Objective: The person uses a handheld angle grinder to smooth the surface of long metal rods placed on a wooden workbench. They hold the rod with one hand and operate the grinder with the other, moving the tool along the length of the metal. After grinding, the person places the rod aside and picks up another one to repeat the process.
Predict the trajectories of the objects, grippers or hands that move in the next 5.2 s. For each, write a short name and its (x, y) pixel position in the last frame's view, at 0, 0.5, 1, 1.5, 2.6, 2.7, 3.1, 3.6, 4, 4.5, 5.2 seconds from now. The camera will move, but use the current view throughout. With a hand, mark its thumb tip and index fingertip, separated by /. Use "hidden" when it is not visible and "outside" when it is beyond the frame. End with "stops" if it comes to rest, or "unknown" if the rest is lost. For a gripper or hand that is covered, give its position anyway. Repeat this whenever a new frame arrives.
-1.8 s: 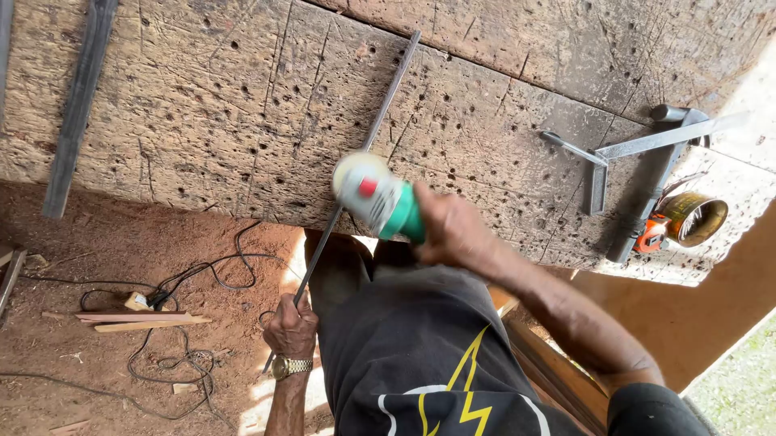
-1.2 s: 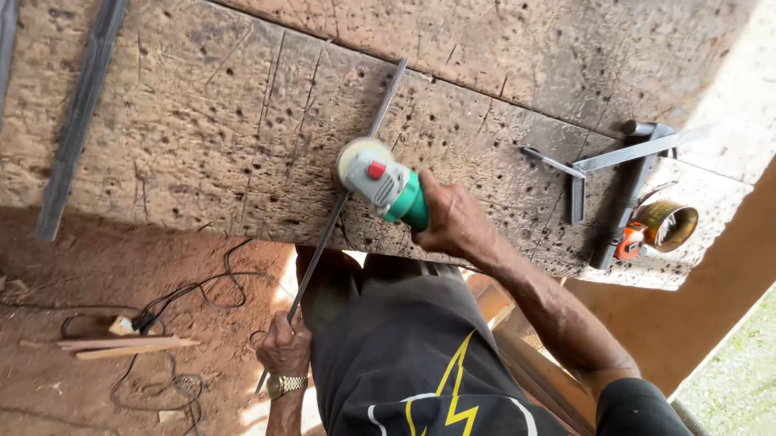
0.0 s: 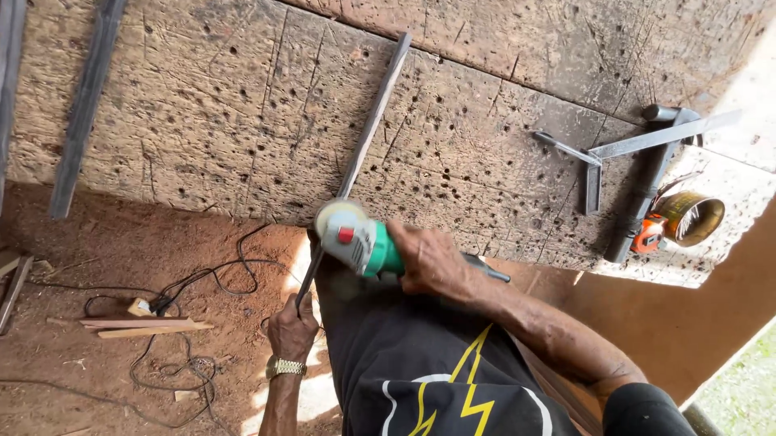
green and grey angle grinder: (376, 248) (434, 160) (471, 99) (452, 120) (459, 101) (457, 109) (359, 249) (436, 138) (507, 116) (366, 258) (446, 120)
long grey rod: (341, 197) (355, 184) (354, 179) (352, 185) (352, 180) (348, 181) (343, 185) (346, 181) stops
left hand: (307, 294)/(303, 304) (303, 293)/(295, 306) (301, 290)/(293, 298) (304, 292)/(296, 302) (304, 293)/(297, 312) (302, 293)/(296, 310) (298, 294)/(290, 311) (295, 294)/(288, 313) (294, 293)/(293, 311) (296, 291)/(293, 301) (301, 296)/(297, 307)
right hand: (402, 278)/(396, 239) (450, 197)/(444, 137) (473, 148)/(482, 83) (458, 167)/(460, 105) (466, 144)/(469, 89) (460, 153)/(462, 100) (392, 272)/(380, 234) (455, 178)/(452, 133) (489, 159)/(509, 110) (395, 285)/(388, 248) (460, 164)/(460, 108)

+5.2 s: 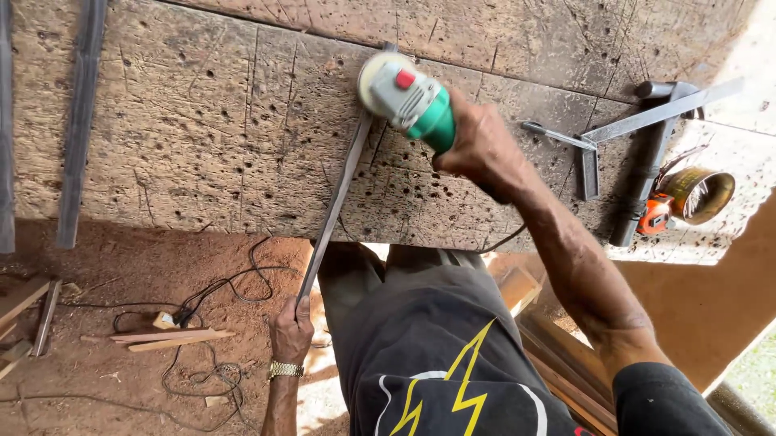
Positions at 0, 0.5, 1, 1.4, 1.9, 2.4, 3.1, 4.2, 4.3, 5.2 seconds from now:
green and grey angle grinder: (426, 113) (387, 243) (399, 188) (444, 89) (362, 251) (432, 96) (363, 251) (373, 274) (362, 281) (416, 142)
right hand: (444, 157)/(438, 98) (396, 271)/(405, 228) (425, 219)/(421, 182) (452, 135)/(457, 77) (397, 273)/(385, 238) (445, 142)/(441, 84) (392, 274)/(387, 236) (398, 293)/(396, 261) (393, 306)/(385, 265) (437, 181)/(434, 137)

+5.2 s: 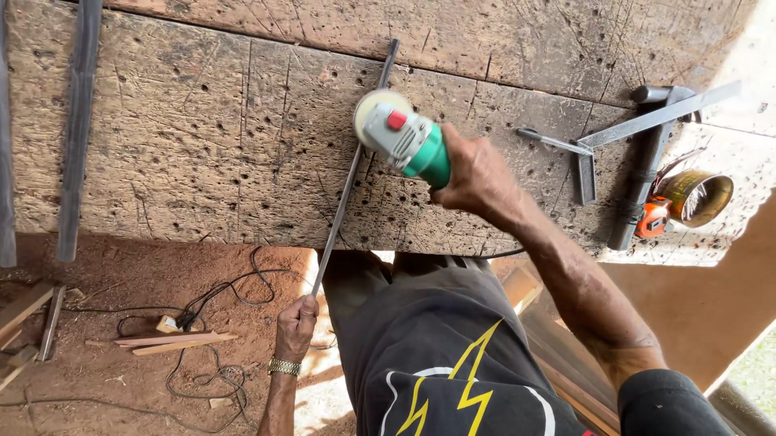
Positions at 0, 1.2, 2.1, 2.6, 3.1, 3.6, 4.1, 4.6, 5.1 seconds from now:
green and grey angle grinder: (420, 149) (402, 217) (447, 175) (391, 240) (435, 144) (430, 207) (394, 232) (445, 117) (509, 199)
long grey rod: (352, 176) (355, 190) (354, 186) (354, 182) (350, 198) (345, 218) (344, 217) (348, 209) (341, 209)
left hand: (311, 297)/(314, 317) (319, 307)/(316, 315) (312, 309)/(312, 315) (313, 307)/(304, 315) (315, 303)/(307, 311) (316, 307)/(307, 319) (319, 306)/(311, 316) (318, 304)/(311, 314) (327, 256)/(348, 271)
right hand: (441, 189)/(438, 144) (431, 246)/(428, 212) (455, 216)/(452, 170) (411, 269)/(415, 233) (454, 185)/(453, 142) (443, 237)/(443, 191) (419, 257)/(415, 228) (448, 161)/(453, 108) (479, 236)/(500, 189)

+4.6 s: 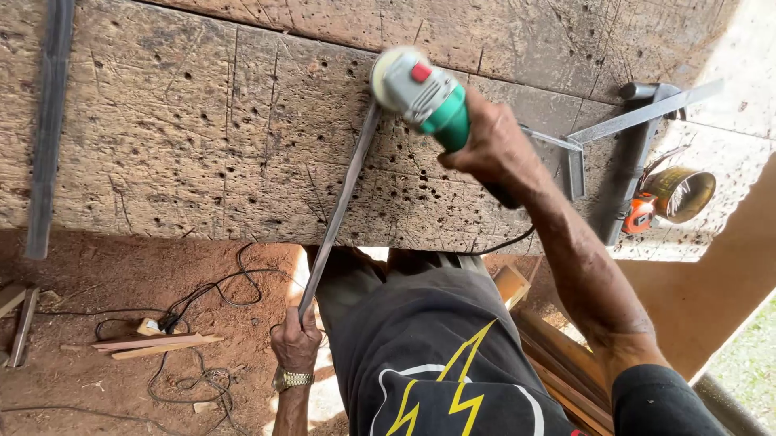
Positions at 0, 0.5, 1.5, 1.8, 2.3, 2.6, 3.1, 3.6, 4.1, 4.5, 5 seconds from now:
green and grey angle grinder: (440, 109) (506, 191) (481, 247) (439, 266) (381, 295) (369, 294) (382, 218) (414, 103) outside (521, 94) (475, 265)
long grey rod: (339, 208) (335, 205) (326, 192) (329, 184) (324, 183) (320, 175) (328, 140) (336, 144) (339, 148) (346, 142) (339, 122)
left hand: (309, 306)/(302, 317) (320, 254)/(342, 269) (324, 339)/(324, 331) (327, 337)/(330, 324) (317, 325)/(304, 311) (310, 324)/(301, 312) (305, 324)/(296, 312) (308, 323)/(298, 309) (306, 321)/(296, 307) (299, 304)/(290, 300) (303, 268)/(303, 285)
right hand: (444, 153)/(448, 100) (476, 230)/(496, 181) (465, 278)/(479, 223) (442, 291)/(442, 256) (410, 318)/(399, 281) (396, 315)/(387, 284) (394, 257)/(381, 202) (418, 160)/(415, 89) (427, 55)/outside (484, 147)/(509, 96) (464, 298)/(473, 251)

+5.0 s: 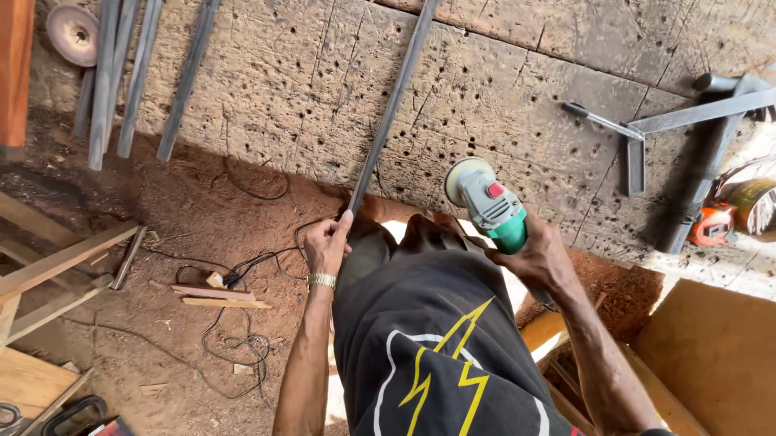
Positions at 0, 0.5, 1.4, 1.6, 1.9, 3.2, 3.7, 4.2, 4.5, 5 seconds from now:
green and grey angle grinder: (502, 222) (444, 261) (329, 252) (331, 249) (341, 240) (425, 106) (466, 60) (506, 28) (459, 190) (483, 269)
long grey rod: (398, 91) (371, 111) (360, 150) (361, 151) (365, 143) (379, 135) (377, 143) (373, 141) (392, 101) (393, 106)
left hand: (349, 213)/(346, 234) (317, 220)/(319, 218) (290, 247)/(292, 246) (292, 249)/(292, 247) (287, 249)/(289, 248) (279, 265)/(282, 269) (276, 271)/(278, 273) (274, 268)/(277, 270) (318, 232)/(324, 243) (397, 103)/(417, 93)
right hand: (488, 251)/(502, 209) (424, 288)/(451, 248) (329, 281)/(343, 250) (334, 278)/(346, 248) (348, 269)/(358, 237) (420, 147)/(434, 103) (451, 104)/(477, 51) (481, 74)/(517, 25) (440, 215)/(465, 169) (448, 283)/(487, 258)

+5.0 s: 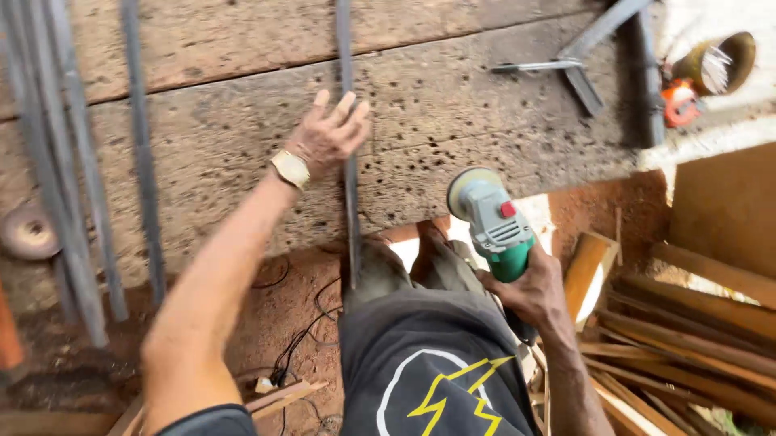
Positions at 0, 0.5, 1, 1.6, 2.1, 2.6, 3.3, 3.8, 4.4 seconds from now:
green and grey angle grinder: (504, 245) (555, 246) (434, 245) (422, 227) (362, 276) (353, 289) (363, 181) (369, 130) (365, 188)
long grey rod: (349, 139) (299, 144) (289, 212) (309, 162) (336, 216) (338, 214) (339, 228) (340, 220) (335, 229)
left hand: (351, 134)/(365, 117) (184, 126)/(180, 124) (295, 216)/(287, 224) (299, 280)/(305, 282) (316, 328)/(326, 335) (313, 329)/(322, 323) (314, 339)/(322, 351) (310, 339)/(320, 347) (307, 338)/(317, 354)
right hand: (478, 273)/(503, 233) (515, 272)/(542, 240) (423, 284)/(431, 242) (423, 266)/(428, 208) (380, 301)/(376, 264) (377, 311)/(368, 274) (382, 209)/(368, 164) (376, 167)/(373, 119) (385, 209)/(374, 176)

